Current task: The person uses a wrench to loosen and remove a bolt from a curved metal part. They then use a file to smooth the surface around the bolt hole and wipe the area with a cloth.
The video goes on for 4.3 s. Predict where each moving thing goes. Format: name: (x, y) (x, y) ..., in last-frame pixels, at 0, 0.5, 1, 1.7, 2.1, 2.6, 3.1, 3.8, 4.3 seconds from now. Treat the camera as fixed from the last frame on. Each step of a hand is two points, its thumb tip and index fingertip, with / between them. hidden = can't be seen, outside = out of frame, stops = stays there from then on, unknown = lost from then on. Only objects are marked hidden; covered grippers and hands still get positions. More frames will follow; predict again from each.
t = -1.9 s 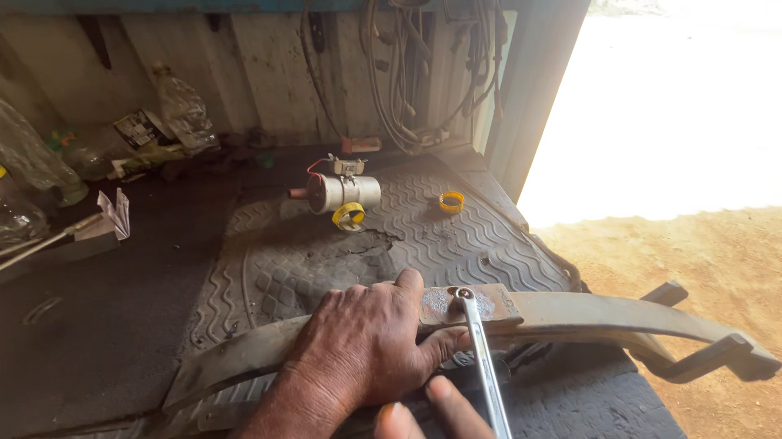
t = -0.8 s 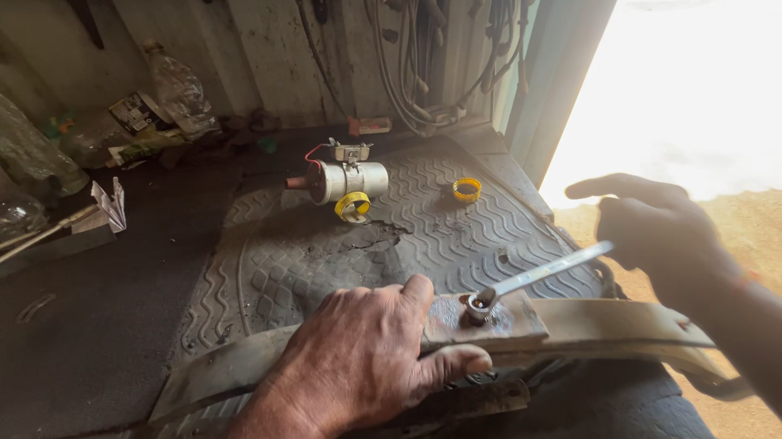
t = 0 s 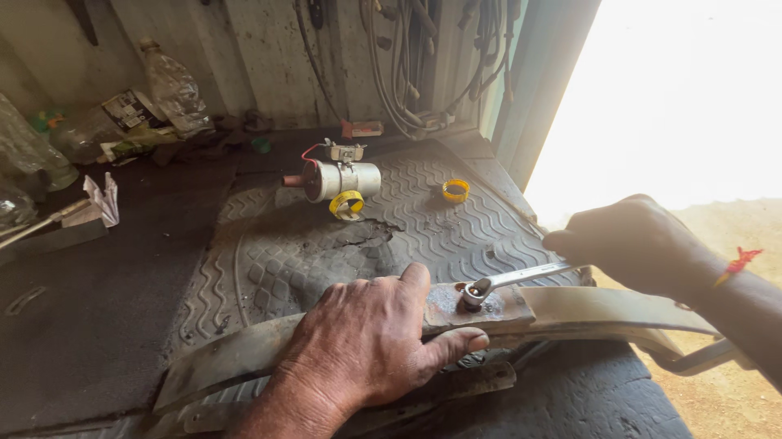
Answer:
silver ring wrench: (556, 268) (577, 280) (536, 383) (639, 328) (536, 241) (570, 274) (526, 271) (493, 260) (545, 227)
right hand: (567, 238)/(543, 239) (627, 272)/(607, 252) (655, 364)/(611, 318) (591, 284)/(604, 323) (488, 263)/(522, 266) (581, 280)/(578, 284) (514, 272)/(522, 271) (477, 272)/(486, 259) (555, 221)/(539, 227)

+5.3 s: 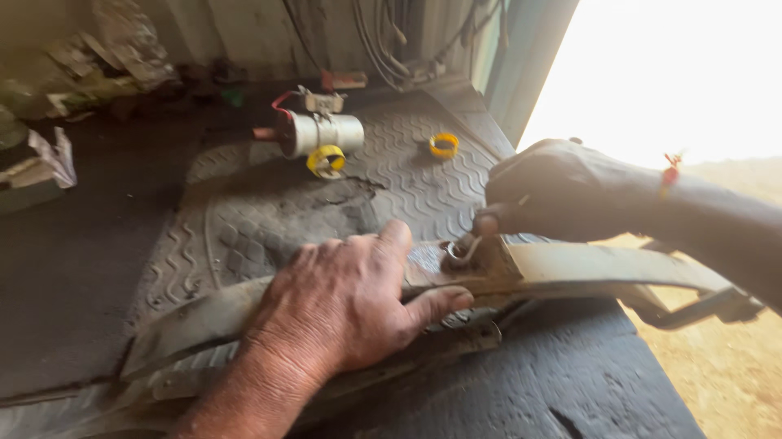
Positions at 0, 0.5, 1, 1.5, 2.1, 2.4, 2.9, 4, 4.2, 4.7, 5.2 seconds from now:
silver ring wrench: (516, 201) (598, 236) (574, 220) (490, 188) (385, 172) (403, 181) (344, 235) (359, 255) (362, 245) (292, 245) (294, 242)
curved metal leaf spring: (453, 268) (468, 269) (465, 267) (456, 267) (476, 275) (469, 271) (472, 256) (467, 261) (464, 254) (421, 261) (411, 257)
small rusty nut: (455, 259) (469, 253) (464, 250) (457, 261) (481, 269) (481, 255) (487, 242) (473, 246) (470, 240) (422, 246) (416, 241)
left hand: (464, 295)/(389, 258) (476, 294)/(402, 259) (477, 301)/(395, 258) (465, 298)/(389, 265) (483, 310)/(402, 261) (464, 298)/(379, 252) (441, 295)/(380, 248) (395, 288)/(377, 267) (378, 280)/(376, 259) (345, 287)/(321, 268) (334, 290)/(325, 264)
right hand: (486, 226)/(510, 215) (564, 281)/(557, 224) (533, 280)/(550, 239) (459, 129)/(467, 122) (219, 45)/(213, 67) (263, 95)/(285, 124) (66, 309)/(173, 231) (571, 272)/(566, 228) (558, 267)/(556, 221) (552, 294)/(571, 255) (436, 300)/(430, 214)

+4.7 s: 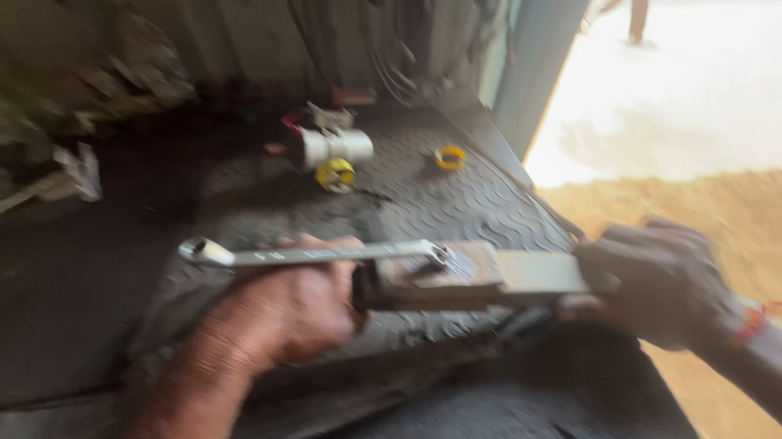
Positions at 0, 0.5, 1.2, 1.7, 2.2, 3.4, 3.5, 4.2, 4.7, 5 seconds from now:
silver ring wrench: (315, 255) (318, 252) (335, 267) (349, 296) (485, 345) (552, 338) (565, 332) outside outside outside
curved metal leaf spring: (436, 274) (427, 270) (440, 272) (443, 277) (444, 273) (466, 267) (465, 265) (473, 268) (487, 275) (408, 259)
small rusty nut: (437, 260) (432, 254) (457, 265) (458, 267) (437, 261) (470, 253) (467, 254) (474, 258) (489, 266) (411, 249)
left hand: (364, 296)/(341, 277) (354, 299)/(345, 274) (375, 295)/(360, 263) (370, 299)/(358, 274) (366, 295)/(363, 278) (385, 291)/(384, 270) (386, 295)/(379, 273) (386, 289)/(391, 275) (403, 292)/(416, 276) (317, 297)/(326, 273)
right hand: (566, 311)/(585, 273) (451, 310)/(446, 229) (71, 391)/(192, 319) outside/(206, 379) (545, 372)/(573, 381) (572, 390)/(528, 297) (597, 385)/(539, 297) outside/(780, 314) outside/(739, 326) outside/(775, 278)

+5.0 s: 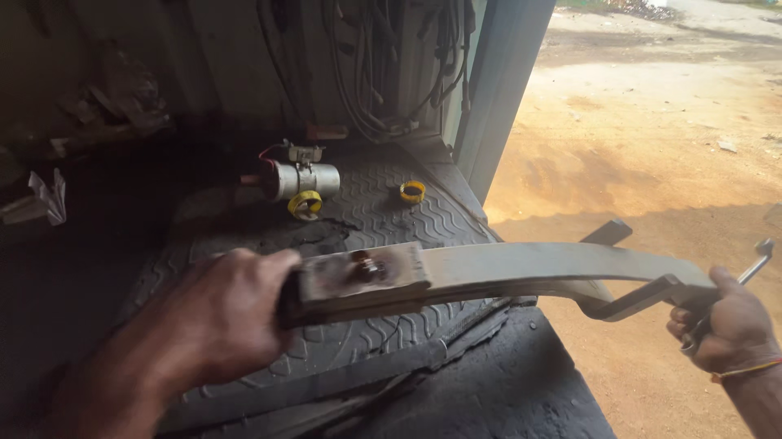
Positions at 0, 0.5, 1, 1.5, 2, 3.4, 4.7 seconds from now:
silver ring wrench: (728, 296) (654, 270) (592, 260) (510, 247) (398, 228) (368, 196) (358, 205)
curved metal leaf spring: (364, 278) (268, 307) (292, 302) (296, 280) (288, 260) (278, 274) (283, 282)
small rusty nut: (367, 268) (269, 296) (288, 294) (292, 268) (285, 248) (312, 254) (301, 269)
left hand: (273, 315)/(282, 292) (223, 366)/(201, 319) (298, 366)/(274, 291) (304, 339)/(273, 281) (297, 308)/(277, 250) (291, 342)/(261, 269) (300, 331)/(254, 281)
right hand: (723, 269)/(679, 280) (631, 261)/(605, 274) (538, 227)/(534, 213) (439, 227)/(418, 180) (433, 257)/(362, 204) (375, 194)/(392, 187) (355, 236)/(353, 217)

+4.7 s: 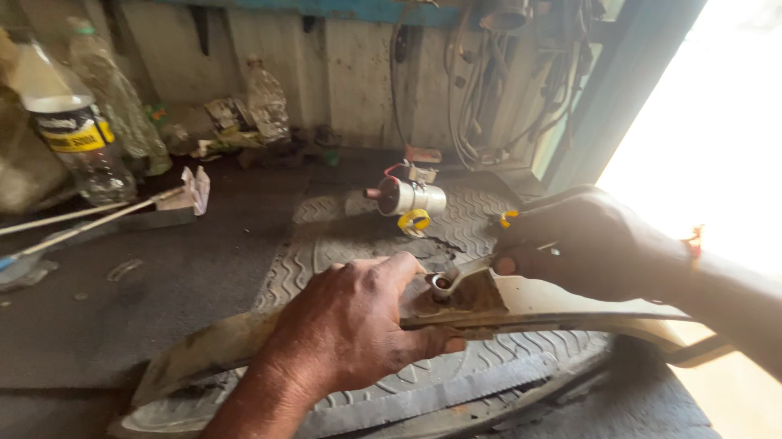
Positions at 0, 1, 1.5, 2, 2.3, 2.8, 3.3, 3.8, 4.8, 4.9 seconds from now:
silver ring wrench: (519, 241) (531, 271) (531, 271) (531, 271) (531, 271) (531, 271) (531, 271) (531, 271) (531, 271) (537, 286)
curved metal leaf spring: (445, 302) (438, 303) (445, 300) (439, 291) (438, 292) (441, 291) (437, 288) (440, 288) (435, 285) (433, 286)
small rusty nut: (441, 291) (437, 296) (445, 289) (437, 280) (436, 281) (440, 281) (436, 278) stops
flat grey hacksaw blade: (391, 406) (391, 406) (391, 406) (391, 406) (391, 406) (391, 406) (391, 406) (391, 406) (402, 394) (397, 394)
left hand: (470, 352)/(408, 296) (448, 349)/(400, 306) (459, 344)/(398, 302) (460, 342)/(395, 296) (457, 343)/(397, 296) (454, 338)/(394, 298) (457, 340)/(396, 299) (457, 335)/(401, 296) (460, 324)/(402, 288) (460, 324)/(401, 289)
right hand: (500, 269)/(495, 250) (549, 230)/(509, 216) (560, 205)/(530, 185) (497, 261)/(447, 255) (499, 274)/(442, 267) (478, 259)/(430, 268) (500, 285)/(446, 255) (476, 327)/(445, 255) (526, 306)/(503, 276) (525, 301)/(515, 277)

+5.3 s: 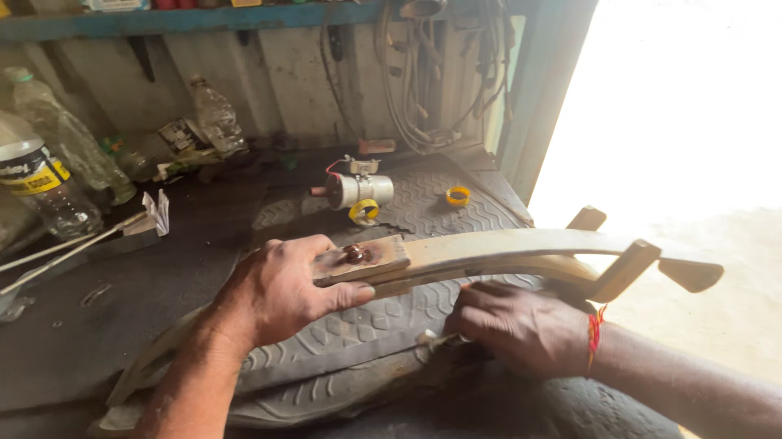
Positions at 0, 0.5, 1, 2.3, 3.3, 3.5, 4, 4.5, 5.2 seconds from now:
silver ring wrench: (489, 327) (613, 310) (636, 271) (654, 323) (580, 360) (571, 346) (578, 337) (584, 337) (598, 268)
curved metal leaf spring: (356, 265) (349, 280) (451, 308) (498, 284) (491, 291) (490, 292) (490, 283) (504, 289) (510, 295)
small rusty nut: (353, 255) (346, 270) (450, 303) (498, 277) (499, 279) (497, 280) (494, 283) (511, 289) (506, 292)
flat grey hacksaw blade: (342, 361) (362, 357) (400, 371) stops
left hand: (376, 291)/(337, 268) (369, 312)/(333, 270) (467, 332)/(425, 293) (507, 313)/(469, 277) (498, 316)/(501, 268) (496, 315)/(493, 270) (502, 311)/(488, 268) (524, 330)/(480, 280) (520, 330)/(492, 277)
right hand: (484, 340)/(457, 324) (567, 300)/(566, 272) (597, 265)/(595, 239) (589, 317)/(575, 306) (513, 298)/(510, 281) (566, 385)/(545, 304) (596, 376)/(596, 337) (582, 382)/(630, 385) (644, 214)/(639, 230)

